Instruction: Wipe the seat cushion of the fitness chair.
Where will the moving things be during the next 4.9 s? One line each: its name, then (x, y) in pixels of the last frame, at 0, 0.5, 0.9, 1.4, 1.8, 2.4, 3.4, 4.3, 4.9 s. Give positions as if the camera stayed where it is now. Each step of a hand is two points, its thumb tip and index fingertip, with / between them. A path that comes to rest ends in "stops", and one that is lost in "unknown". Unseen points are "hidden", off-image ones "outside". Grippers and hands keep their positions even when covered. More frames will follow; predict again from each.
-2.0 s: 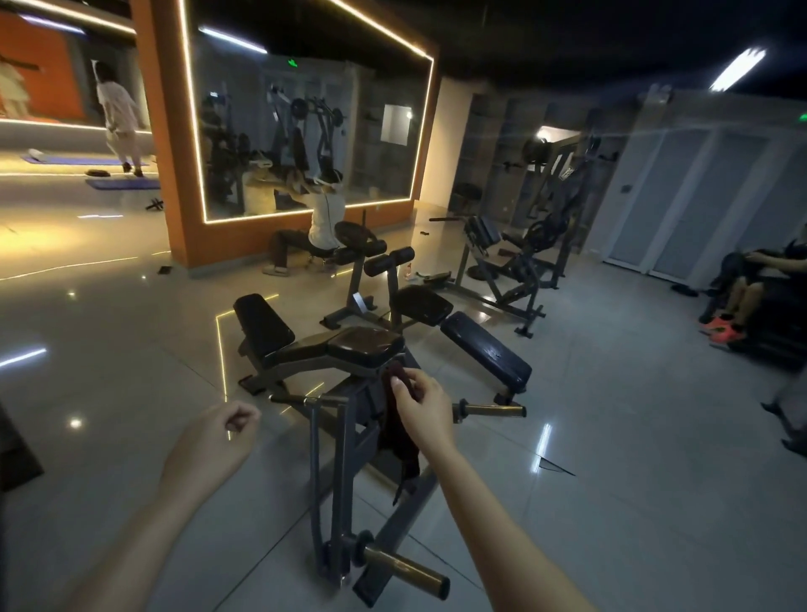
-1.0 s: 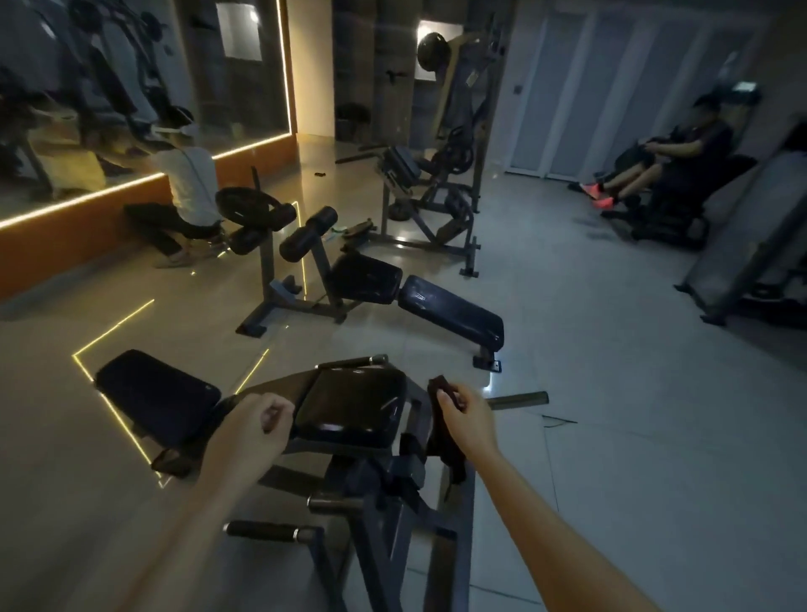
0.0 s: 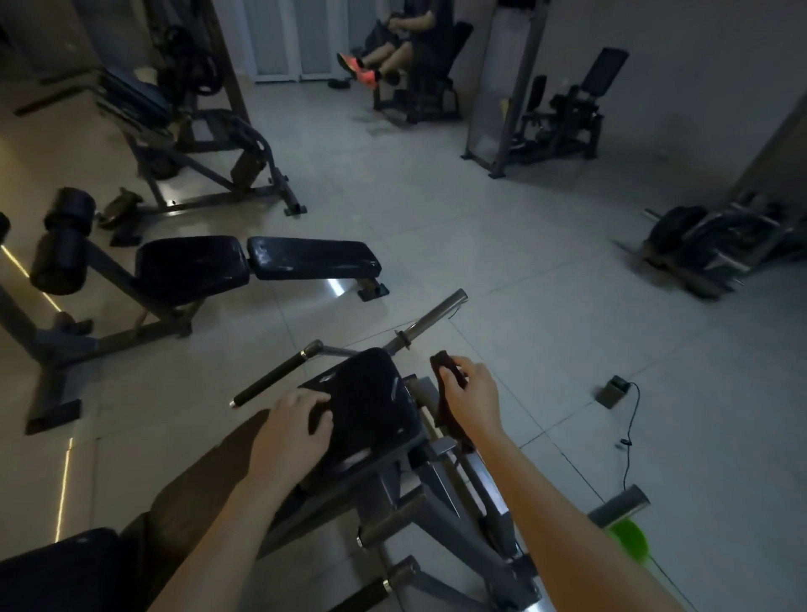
dark brown cleaning cloth: (446, 394) (426, 394) (419, 393) (402, 375) (425, 411) (413, 400) (395, 379) (412, 387) (419, 396)
left hand: (330, 411)/(331, 395) (342, 414)/(349, 387) (356, 426)/(367, 394) (359, 429)/(377, 388) (357, 429)/(374, 389) (357, 430)/(371, 390) (357, 426)/(362, 382) (380, 386)/(372, 356) (382, 392)/(375, 357)
right hand: (444, 366)/(447, 355) (423, 387)/(428, 374) (417, 390)/(419, 376) (400, 363)/(395, 354) (414, 394)/(406, 386) (405, 385)/(397, 376) (387, 364)/(380, 355) (404, 372)/(396, 363) (402, 380)/(406, 372)

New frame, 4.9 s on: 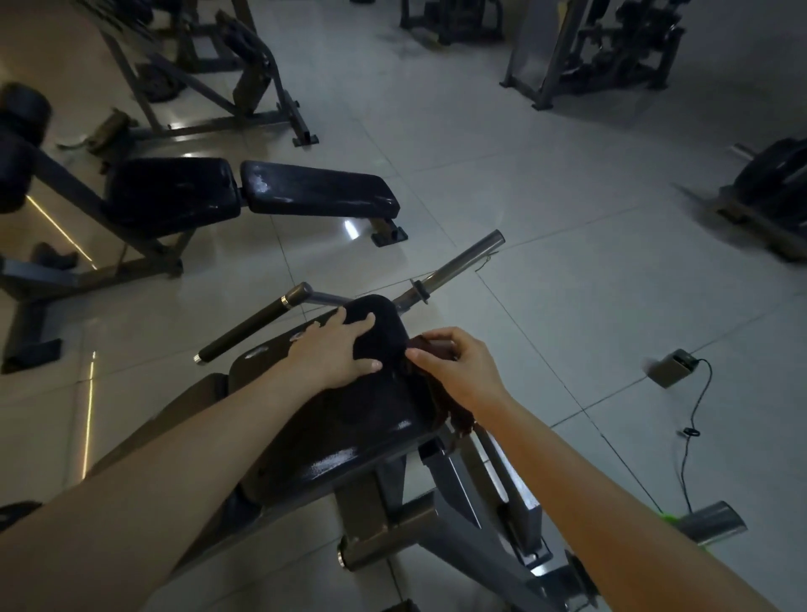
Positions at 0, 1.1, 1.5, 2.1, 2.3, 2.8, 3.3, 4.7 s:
dark brown cleaning cloth: (436, 372) (457, 387) (424, 335) (410, 313) (415, 324) (419, 328) (461, 390) (408, 321)
right hand: (410, 347)/(418, 335) (431, 376)/(431, 369) (395, 305)/(400, 303) (386, 284)/(394, 282) (388, 295)/(395, 293) (393, 297)/(402, 296) (434, 391)/(435, 384) (385, 295)/(393, 291)

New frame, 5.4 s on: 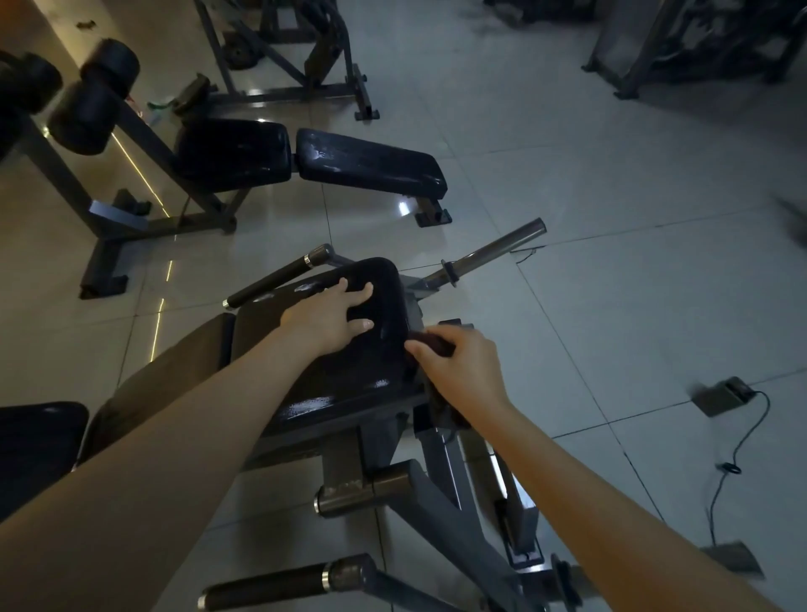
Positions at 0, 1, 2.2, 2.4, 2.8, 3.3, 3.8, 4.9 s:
dark brown cleaning cloth: (434, 353) (425, 349) (382, 290) (362, 301) (342, 351) (414, 321) (388, 311) (399, 340)
left hand: (369, 320)/(372, 279) (332, 364)/(355, 324) (332, 361)/(355, 316) (335, 360)/(354, 316) (314, 362)/(330, 309) stops
right hand: (410, 340)/(412, 334) (402, 345)/(409, 336) (383, 303)/(387, 262) (377, 304)/(366, 284) (362, 373)/(346, 350) (415, 331)/(422, 317) (394, 318)/(396, 296) (397, 359)/(406, 333)

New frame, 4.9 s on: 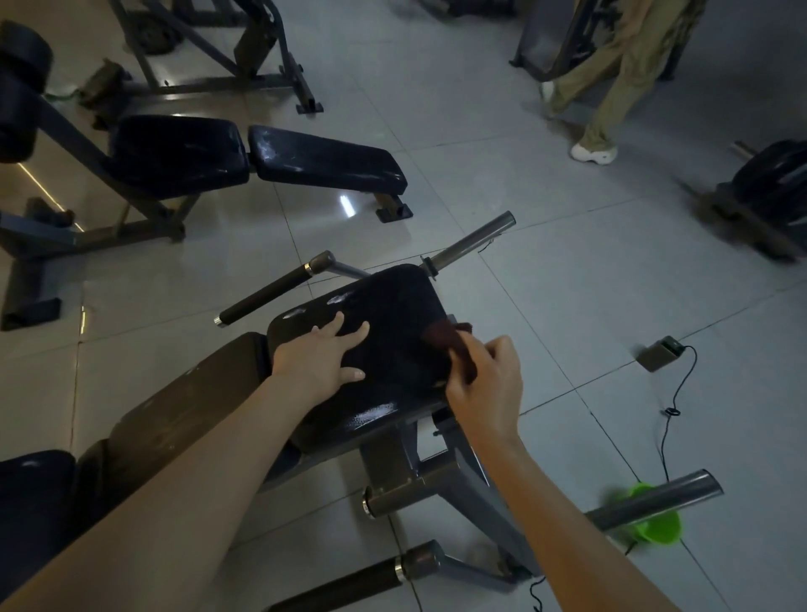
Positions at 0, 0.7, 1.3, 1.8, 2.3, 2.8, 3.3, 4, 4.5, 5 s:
dark brown cleaning cloth: (449, 341) (453, 334) (386, 400) (429, 380) (440, 377) (433, 381) (412, 393) (347, 425) (432, 393) (369, 401)
left hand: (364, 369)/(371, 317) (365, 370)/(371, 318) (364, 370)/(369, 319) (328, 390)/(356, 363) (329, 389)/(358, 359) (331, 388)/(359, 359) (330, 388)/(357, 358) (331, 389)/(360, 359) (322, 380)/(358, 359) (320, 380)/(356, 358)
right hand: (450, 358)/(456, 333) (456, 342)/(462, 319) (384, 420)/(396, 392) (424, 395)/(441, 369) (432, 387)/(451, 364) (426, 390)/(445, 370) (408, 400)/(425, 379) (341, 437)/(356, 408) (425, 398)/(447, 375) (376, 411)/(383, 383)

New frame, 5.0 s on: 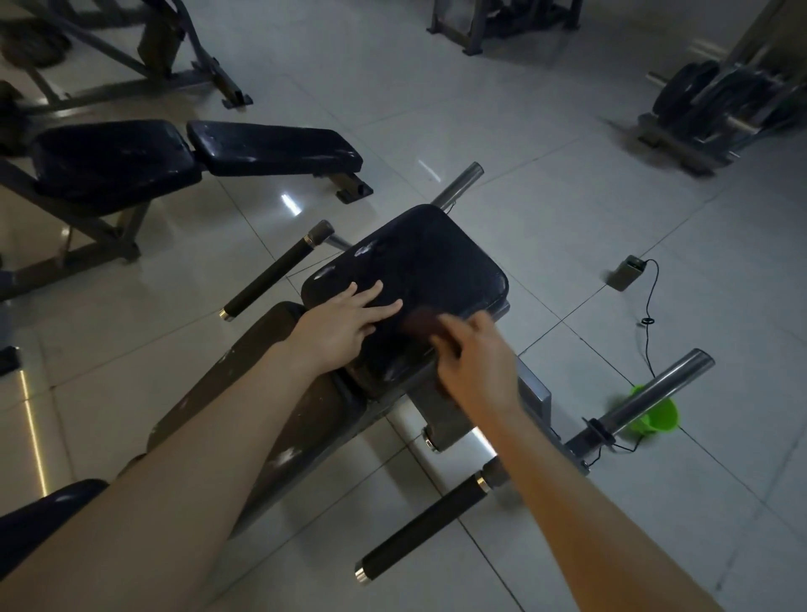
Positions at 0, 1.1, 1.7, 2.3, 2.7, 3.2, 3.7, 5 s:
dark brown cleaning cloth: (429, 328) (423, 330) (426, 325) (436, 320) (435, 319) (564, 249) (477, 311) (464, 337)
left hand: (372, 324)/(401, 297) (422, 322)/(430, 308) (417, 322)/(411, 318) (423, 310)/(415, 311) (396, 282)/(411, 288) (389, 294)/(400, 285) (382, 298)/(397, 273) (386, 313)/(403, 272)
right hand: (438, 335)/(437, 310) (442, 301)/(428, 300) (449, 283)/(441, 276) (459, 268)/(453, 260) (456, 307)/(485, 269) (517, 261)/(537, 207) (460, 311)/(445, 298) (475, 338)/(463, 304)

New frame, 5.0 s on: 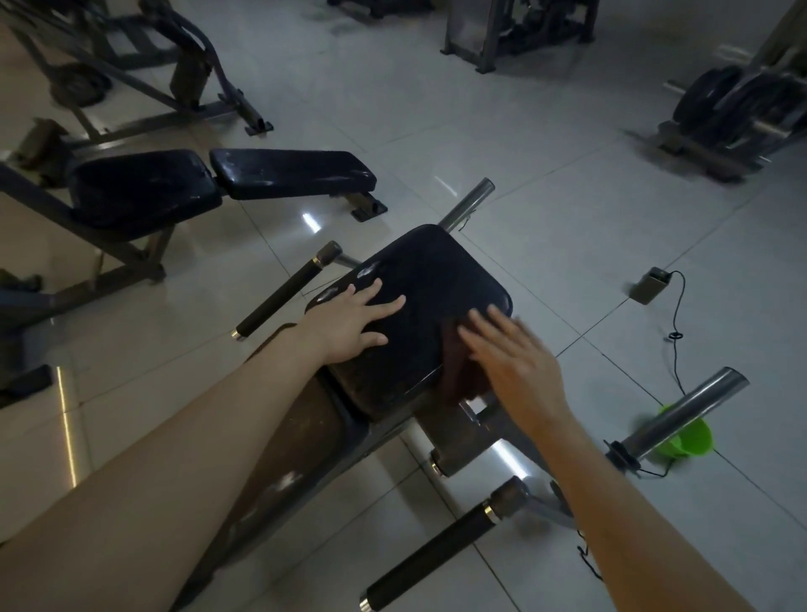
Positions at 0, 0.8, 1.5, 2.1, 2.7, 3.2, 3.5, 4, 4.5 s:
dark brown cleaning cloth: (467, 360) (483, 346) (430, 388) (418, 404) (368, 457) (412, 397) (405, 419) (398, 431) (358, 479)
right hand: (479, 360)/(464, 325) (486, 350)/(474, 323) (449, 351)/(458, 343) (448, 357)/(453, 360) (406, 408)/(405, 407) (440, 346)/(448, 349) (438, 355)/(444, 356) (427, 367)/(432, 369) (375, 412)/(385, 412)

